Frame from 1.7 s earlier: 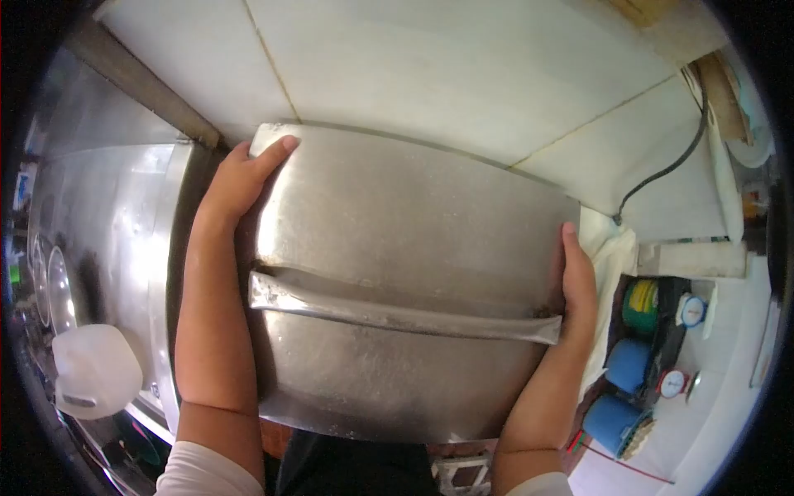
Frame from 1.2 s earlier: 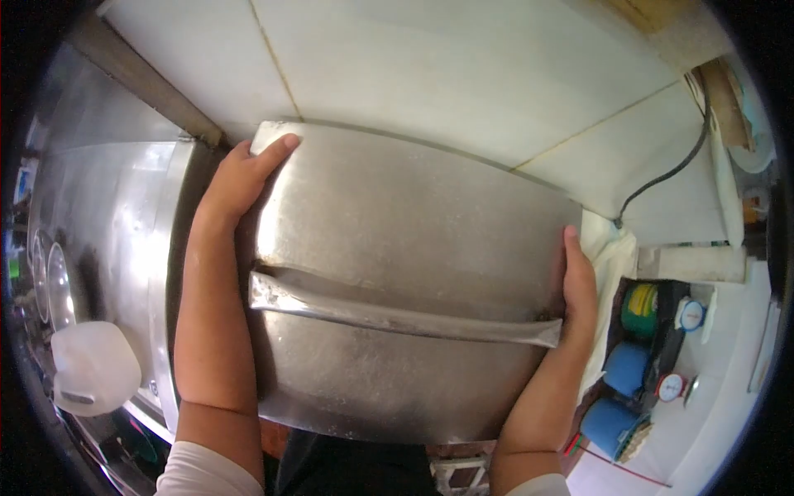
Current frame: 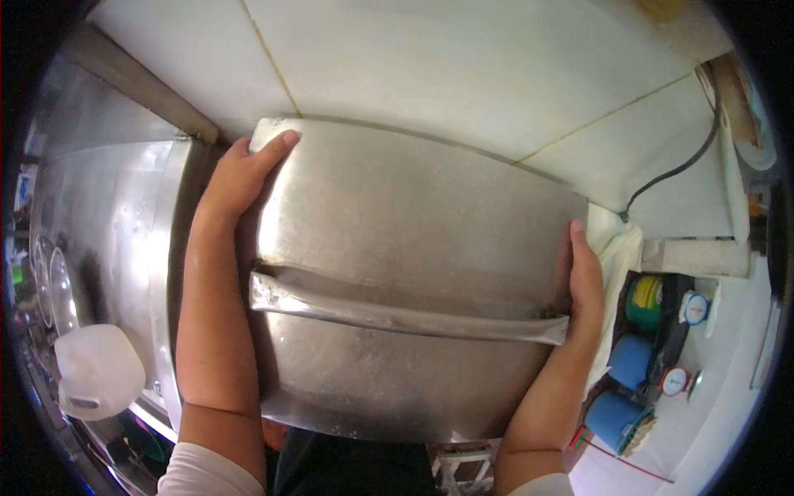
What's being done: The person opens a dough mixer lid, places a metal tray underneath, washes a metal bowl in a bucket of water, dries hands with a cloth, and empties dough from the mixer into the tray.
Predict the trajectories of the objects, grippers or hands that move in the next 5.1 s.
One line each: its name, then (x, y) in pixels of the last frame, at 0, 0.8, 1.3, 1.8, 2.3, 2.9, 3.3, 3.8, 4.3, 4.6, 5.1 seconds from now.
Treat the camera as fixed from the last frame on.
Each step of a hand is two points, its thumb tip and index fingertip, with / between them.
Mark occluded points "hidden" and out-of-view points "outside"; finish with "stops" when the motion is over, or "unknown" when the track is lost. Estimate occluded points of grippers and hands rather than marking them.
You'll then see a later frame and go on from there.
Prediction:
white cloth: (615, 267) (615, 267) (615, 267) (615, 267) (615, 267) (615, 267) (615, 267) (615, 267) (577, 314) (580, 316) (587, 323)
left hand: (291, 136)/(256, 147) (288, 135)/(264, 147) (292, 137)/(264, 148) (289, 135)/(262, 148) (288, 136)/(260, 149) (290, 136)/(266, 148) (284, 136)/(262, 149) (299, 156)/(273, 144) (293, 152)/(272, 142) (295, 154)/(276, 146) (296, 152)/(279, 142)
right hand: (579, 224)/(560, 240) (582, 222)/(560, 238) (581, 223)/(559, 237) (584, 220)/(561, 233) (579, 221)/(559, 238) (585, 221)/(563, 232) (587, 213)/(566, 236) (569, 223)/(553, 256) (595, 369)/(592, 379) (585, 378)/(592, 382) (588, 388)/(590, 378)

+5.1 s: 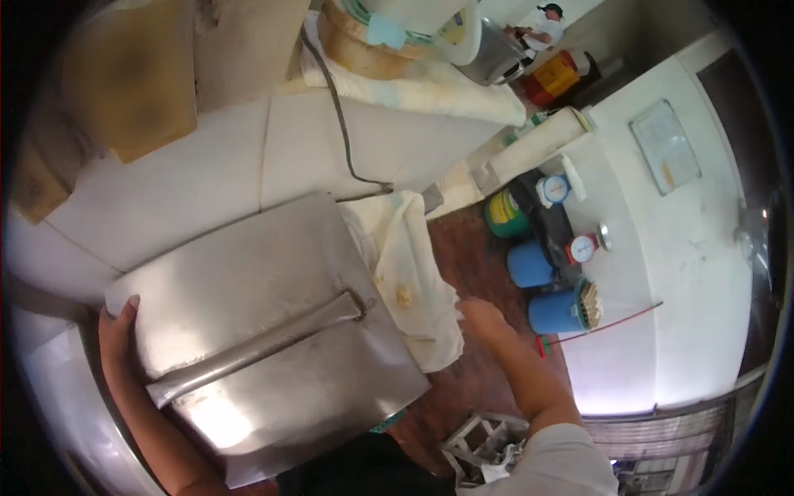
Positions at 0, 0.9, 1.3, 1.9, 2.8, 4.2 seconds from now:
stainless steel mixer lid: (261, 335) (257, 353) (268, 368) (216, 411) (123, 284) hidden
white cloth: (409, 283) (397, 247) stops
left hand: (132, 299)/(122, 296) (198, 466)/(194, 468) (182, 480)/(174, 468) unknown
right hand: (464, 322)/(461, 314) (406, 356)/(409, 362) (451, 362)/(435, 362) (505, 251)/(463, 255) (458, 127)/(466, 160) unknown

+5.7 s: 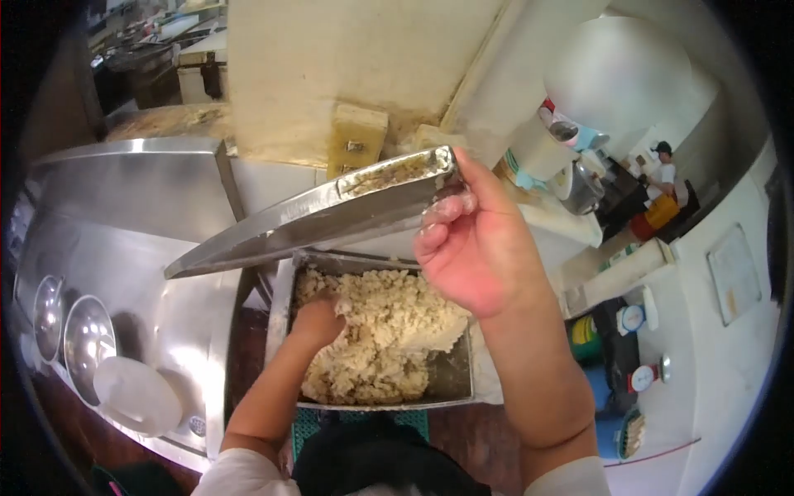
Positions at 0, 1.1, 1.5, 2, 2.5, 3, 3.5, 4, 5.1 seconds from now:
stainless steel mixer lid: (323, 217) (346, 210) (348, 213) (348, 210) (349, 207) (346, 206) (352, 209) (366, 212) (395, 242)
left hand: (341, 318)/(337, 300) (302, 203)/(299, 189) (309, 208)/(312, 182) (297, 202)/(295, 179) (296, 202)/(296, 179) (301, 196)/(300, 175) (310, 195)/(308, 180) (347, 214)/(348, 190) (448, 242)/(459, 229)
right hand: (467, 151)/(479, 197) (429, 247)/(421, 257) (372, 266)/(388, 266) (362, 254)/(375, 251) (386, 260)/(391, 259) (393, 297)/(400, 297) (450, 237)/(453, 222) (446, 228)/(450, 220) (473, 339)/(470, 330)

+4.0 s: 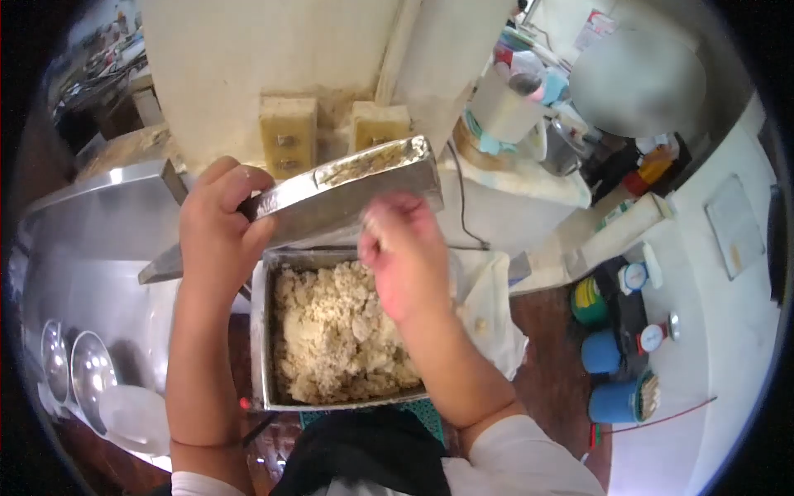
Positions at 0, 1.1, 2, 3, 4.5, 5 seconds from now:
stainless steel mixer lid: (316, 205) (374, 230) (363, 222) stops
crumbly dough mass: (337, 335) (337, 335) (364, 325) (353, 320) (392, 320) (392, 320)
left hand: (264, 217)/(259, 191) (400, 225)/(409, 209) (453, 294)/(451, 269) (401, 345)/(392, 333) (356, 362)/(356, 352) (351, 361)/(349, 351)
right hand: (375, 214)/(382, 204) (461, 321)/(457, 311) (428, 353)/(428, 339) (409, 367)/(418, 326) (464, 357)/(462, 345) (485, 329)/(482, 319)

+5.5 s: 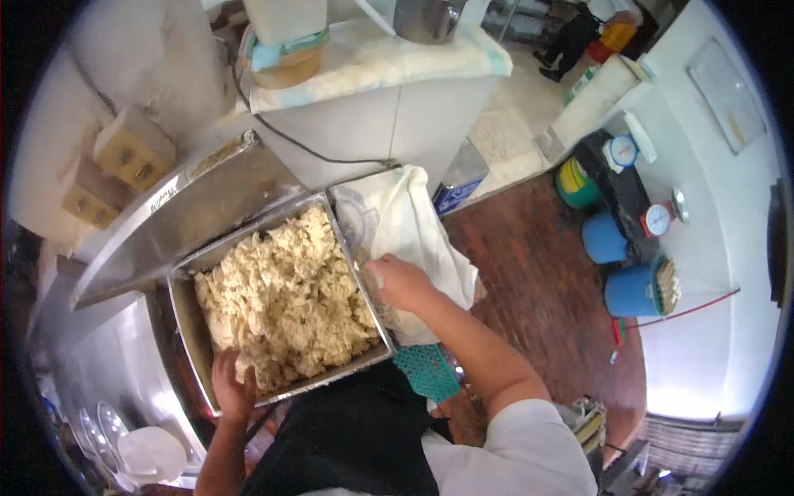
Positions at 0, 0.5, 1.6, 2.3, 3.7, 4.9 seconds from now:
left hand: (248, 370)/(236, 354) (354, 280)/(344, 258) (317, 362)/(308, 348) (313, 366)/(303, 352) (301, 376)/(293, 367) (297, 370)/(287, 369)
right hand: (382, 290)/(371, 271) (376, 284)/(373, 279) (370, 271)/(359, 248) (362, 263)/(360, 258) (335, 257)/(333, 253) (361, 223)/(358, 220)

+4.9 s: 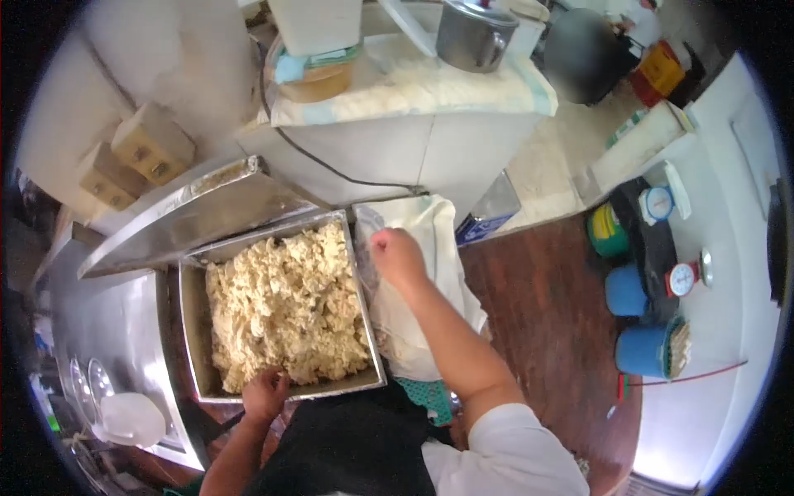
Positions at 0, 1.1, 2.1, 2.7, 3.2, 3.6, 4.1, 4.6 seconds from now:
left hand: (287, 379)/(278, 375) (268, 370)/(259, 359) (273, 371)/(261, 361) stops
right hand: (375, 249)/(373, 246) (387, 233)/(380, 226) (380, 272)/(379, 270) (326, 276)/(330, 271) (391, 354)/(388, 346) (386, 346)/(389, 345) (401, 356)/(398, 342) (399, 352)/(401, 351)

